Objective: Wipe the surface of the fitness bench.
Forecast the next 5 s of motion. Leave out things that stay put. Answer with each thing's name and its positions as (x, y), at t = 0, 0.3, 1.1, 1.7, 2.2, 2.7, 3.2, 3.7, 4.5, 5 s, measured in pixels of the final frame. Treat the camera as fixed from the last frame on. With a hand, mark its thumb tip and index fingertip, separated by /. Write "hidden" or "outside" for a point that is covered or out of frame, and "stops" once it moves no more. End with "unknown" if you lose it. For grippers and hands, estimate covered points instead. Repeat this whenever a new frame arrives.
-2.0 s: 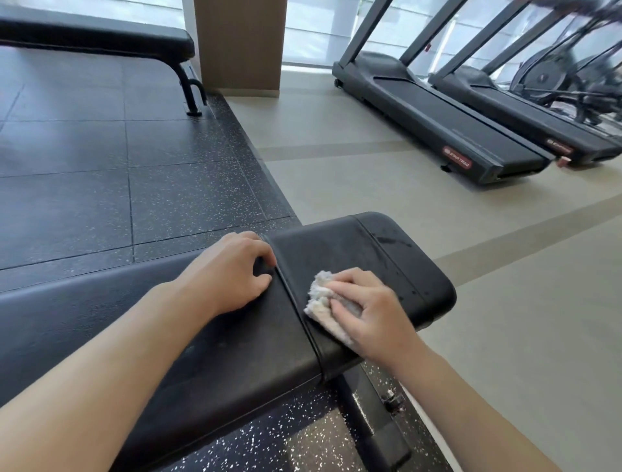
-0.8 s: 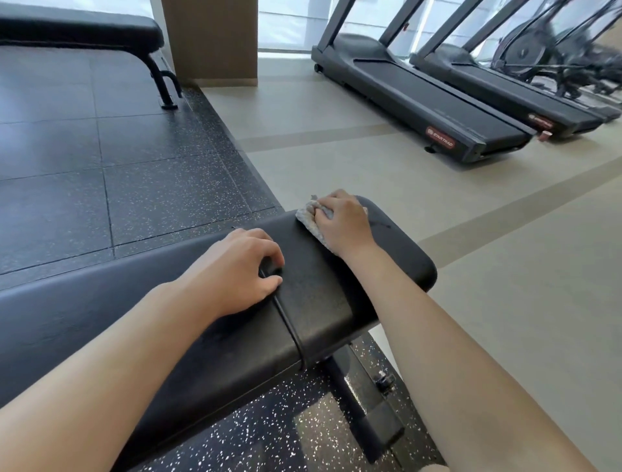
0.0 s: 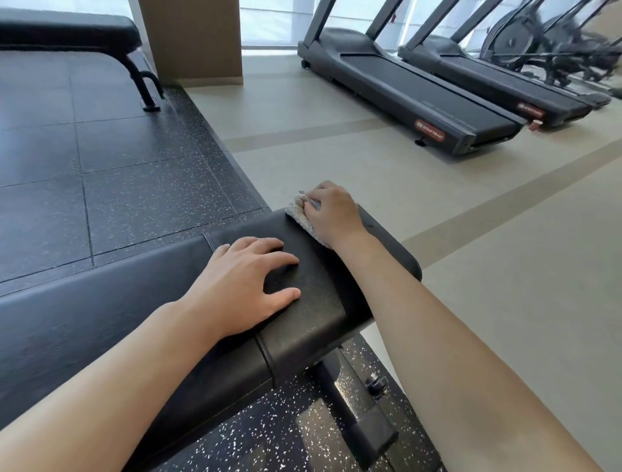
small white-grey cloth: (302, 214) (331, 292) (338, 308) (257, 287) (276, 240) (297, 264) (241, 287) (351, 251) (339, 216) (345, 223)
left hand: (303, 289)/(300, 257) (302, 286)/(301, 253) (291, 284)/(296, 259) (239, 264)/(243, 242) (222, 261)/(232, 243) (201, 262)/(212, 238) (176, 251)/(191, 241) (314, 283)/(321, 261) (336, 284)/(337, 260) (334, 281)/(336, 257)
right hand: (307, 203)/(303, 205) (337, 288)/(328, 274) (346, 305)/(334, 290) (260, 279)/(249, 271) (284, 228)/(278, 229) (300, 255)/(291, 249) (244, 282)/(232, 274) (355, 242)/(350, 233) (343, 208)/(337, 205) (346, 216)/(341, 213)

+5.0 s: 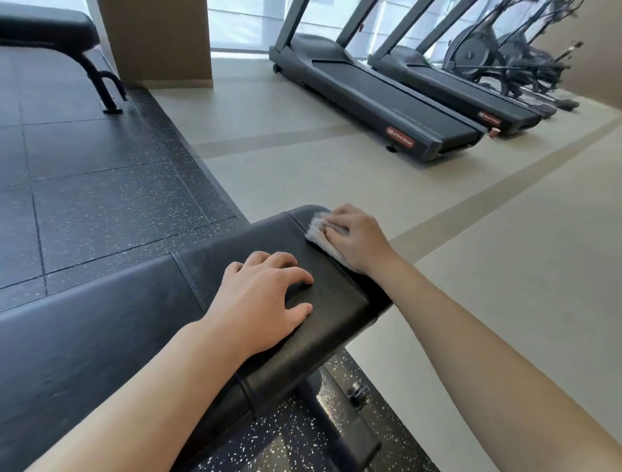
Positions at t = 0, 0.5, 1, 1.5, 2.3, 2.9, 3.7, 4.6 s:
small white-grey cloth: (324, 236) (349, 276) (315, 217) (331, 307) (258, 350) (249, 326) (280, 238) (300, 221)
left hand: (315, 299)/(315, 273) (315, 300)/(316, 274) (314, 301)/(315, 277) (297, 291)/(313, 277) (251, 276)/(271, 269) (229, 272)/(244, 257) (201, 263)/(222, 249) (285, 293)/(286, 272)
right hand: (324, 229)/(318, 225) (354, 268)/(342, 261) (319, 208)/(314, 205) (337, 303)/(328, 291) (259, 344)/(250, 331) (250, 321)/(237, 314) (283, 230)/(276, 231) (303, 209)/(298, 208)

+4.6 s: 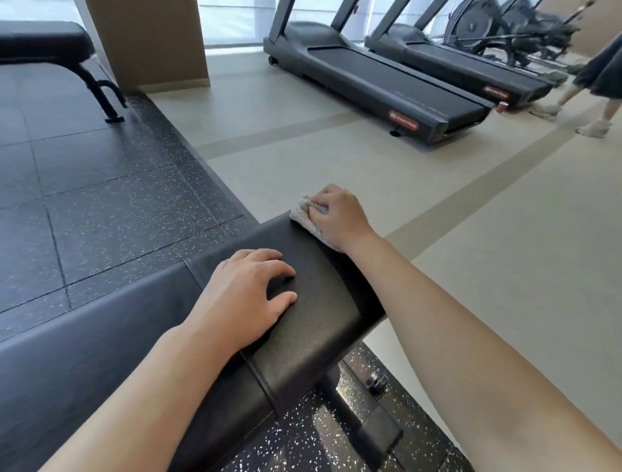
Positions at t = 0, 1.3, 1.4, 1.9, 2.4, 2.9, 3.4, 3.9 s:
small white-grey cloth: (307, 218) (263, 346) (282, 305) (233, 311) (245, 252) (296, 277) (240, 349) (170, 367)
left hand: (297, 293)/(297, 271) (239, 283)/(249, 271) (234, 280)/(246, 269) (200, 275)/(223, 258) (189, 285)/(196, 256) (193, 282)/(195, 253) (195, 279)/(193, 254) (68, 426)/(80, 379)
right hand: (309, 206)/(305, 206) (266, 343)/(256, 331) (287, 300)/(278, 292) (235, 308)/(222, 298) (246, 241)/(240, 241) (299, 272)/(288, 265) (244, 345)/(228, 335) (170, 359)/(161, 361)

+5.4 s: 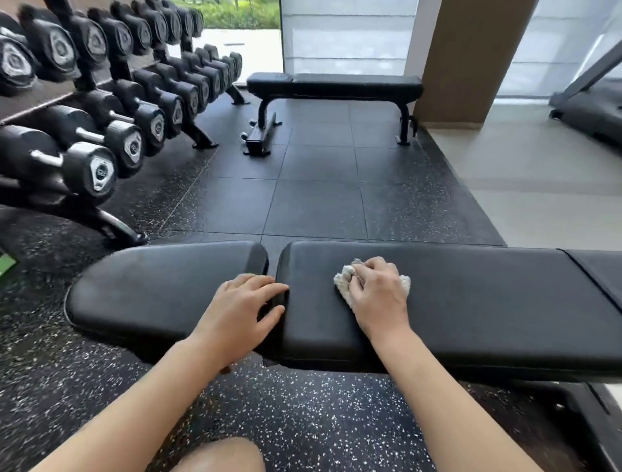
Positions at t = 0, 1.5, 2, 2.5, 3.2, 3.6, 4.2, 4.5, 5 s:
small white-grey cloth: (354, 283) outside hidden hidden hidden hidden hidden outside outside
left hand: (280, 307)/(285, 287) outside unknown
right hand: (357, 278)/(354, 281) outside unknown

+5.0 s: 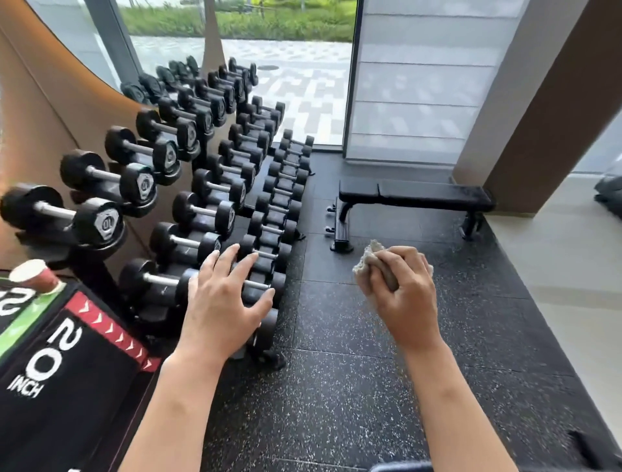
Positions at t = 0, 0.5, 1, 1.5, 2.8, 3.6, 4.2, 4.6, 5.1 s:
small white-grey cloth: (372, 267) (361, 233) (401, 173) (411, 146) (386, 101) (390, 94) (373, 103) (366, 131) (354, 171)
left hand: (270, 290)/(255, 254) (272, 244)/(260, 214) (336, 162)/(324, 146) (353, 137)/(345, 121) (350, 96)/(344, 88) (364, 84)/(358, 81) (353, 97)/(350, 99) (353, 125)/(350, 124) (348, 171)/(344, 170)
right hand: (373, 263)/(373, 255) (361, 228)/(364, 223) (402, 172)/(402, 166) (411, 144)/(412, 138) (387, 99)/(387, 97) (390, 94)/(390, 91) (373, 102)/(373, 101) (366, 130)/(366, 129) (354, 171)/(354, 169)

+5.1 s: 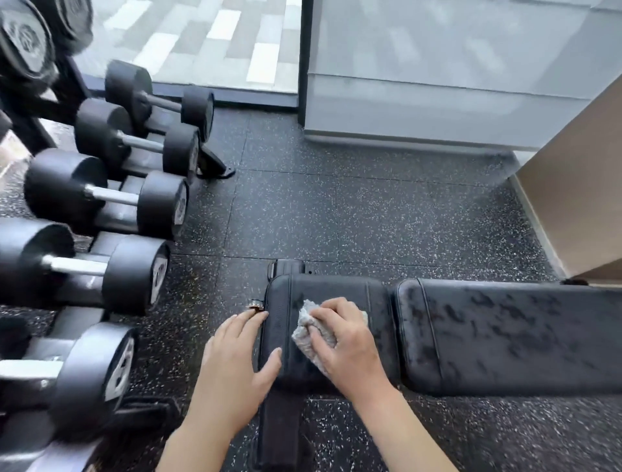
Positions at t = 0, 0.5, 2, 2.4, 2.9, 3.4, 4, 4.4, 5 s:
small white-grey cloth: (311, 333) (278, 307) (269, 370) (268, 292) (265, 364) (294, 349) (315, 287) (314, 344) (309, 374)
left hand: (279, 351)/(267, 315) (261, 335)/(258, 309) (258, 330)/(262, 312) (237, 327)/(242, 310) (251, 321)/(258, 310) (269, 324)/(275, 312) (283, 333)/(285, 321) (292, 336)/(295, 326) (296, 335)/(302, 322)
right hand: (312, 328)/(310, 317) (278, 300)/(278, 293) (269, 367)/(264, 356) (267, 283)/(268, 278) (268, 361)/(261, 355) (297, 347)/(294, 339) (316, 280)/(317, 276) (316, 341)/(313, 331) (312, 373)/(305, 361)

